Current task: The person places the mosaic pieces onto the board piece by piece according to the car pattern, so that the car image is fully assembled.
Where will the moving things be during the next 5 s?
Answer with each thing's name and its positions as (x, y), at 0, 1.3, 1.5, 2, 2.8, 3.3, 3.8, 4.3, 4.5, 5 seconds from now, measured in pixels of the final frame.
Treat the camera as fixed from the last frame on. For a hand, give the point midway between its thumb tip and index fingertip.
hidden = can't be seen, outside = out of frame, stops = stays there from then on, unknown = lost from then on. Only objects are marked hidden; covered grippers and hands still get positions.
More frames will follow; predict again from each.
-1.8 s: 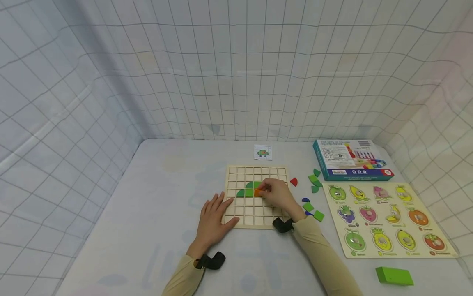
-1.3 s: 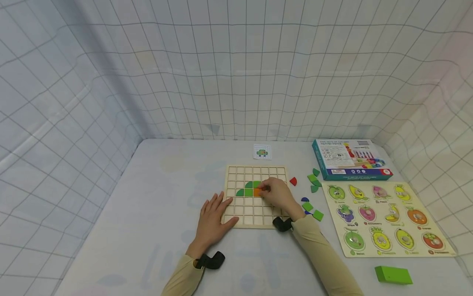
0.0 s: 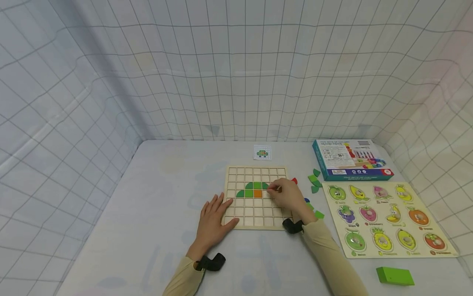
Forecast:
red quarter-circle tile: (294, 180) (297, 181) (297, 181) (297, 180) (297, 182) (296, 183) (277, 189) (267, 191) stops
right hand: (260, 191) (287, 181) (289, 183) (287, 182) (288, 184) (288, 184) (268, 190) (259, 192) stops

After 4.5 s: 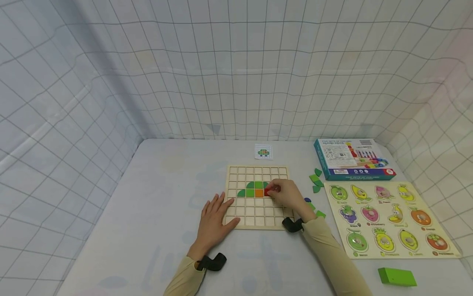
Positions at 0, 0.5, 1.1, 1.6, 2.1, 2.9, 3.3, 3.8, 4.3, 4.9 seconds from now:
right hand: (260, 192) (259, 192) (260, 194) (263, 196) (286, 189) (308, 190) (308, 190) (304, 191) stops

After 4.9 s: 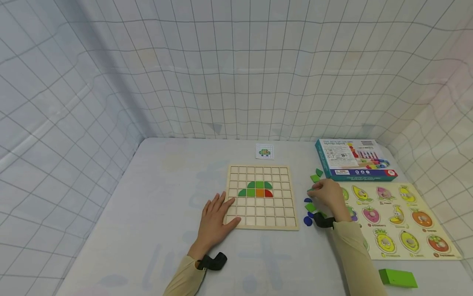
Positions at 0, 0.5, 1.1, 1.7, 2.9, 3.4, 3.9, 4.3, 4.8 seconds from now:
dark green quarter-circle tile: (310, 192) (307, 191) (284, 193) (277, 194) stops
right hand: (303, 192) (298, 189) (276, 191) (269, 192) (270, 194) (277, 194) (306, 186) stops

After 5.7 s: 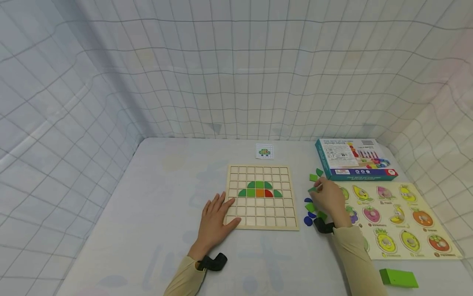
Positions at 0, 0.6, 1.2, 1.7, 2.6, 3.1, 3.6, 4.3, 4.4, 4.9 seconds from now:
dark green quarter-circle tile: (312, 190) (284, 188) (250, 200) (242, 201) stops
right hand: (305, 190) (277, 189) (243, 200) (235, 199) (235, 201) (251, 201) (296, 200) (304, 207) stops

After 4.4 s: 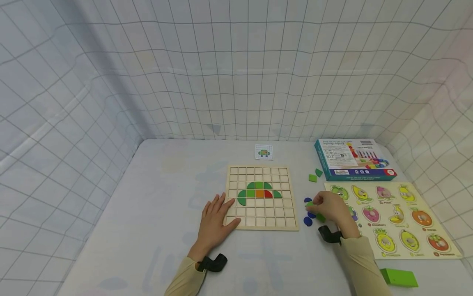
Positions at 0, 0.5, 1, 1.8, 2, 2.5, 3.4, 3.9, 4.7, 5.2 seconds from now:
light green square tile: (310, 206) (310, 206) (310, 205) (261, 201) (254, 201) stops
right hand: (303, 208) (302, 208) (302, 207) (253, 202) (248, 200) (243, 200) (243, 201) (245, 203) (294, 180) (302, 179)

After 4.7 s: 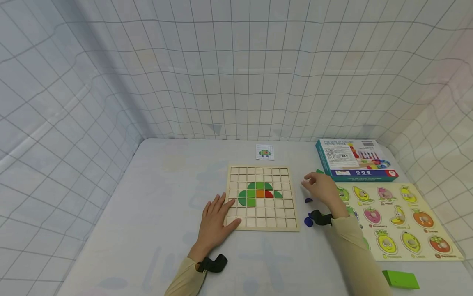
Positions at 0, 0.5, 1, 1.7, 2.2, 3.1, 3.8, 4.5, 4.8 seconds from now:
light green square tile: (314, 178) (314, 178) (317, 182) (314, 183) (309, 188) (308, 186) (272, 197) (260, 202) (259, 202)
right hand: (295, 181) (303, 180) (308, 184) (306, 184) (302, 189) (300, 186) (264, 196) (253, 201) (254, 202)

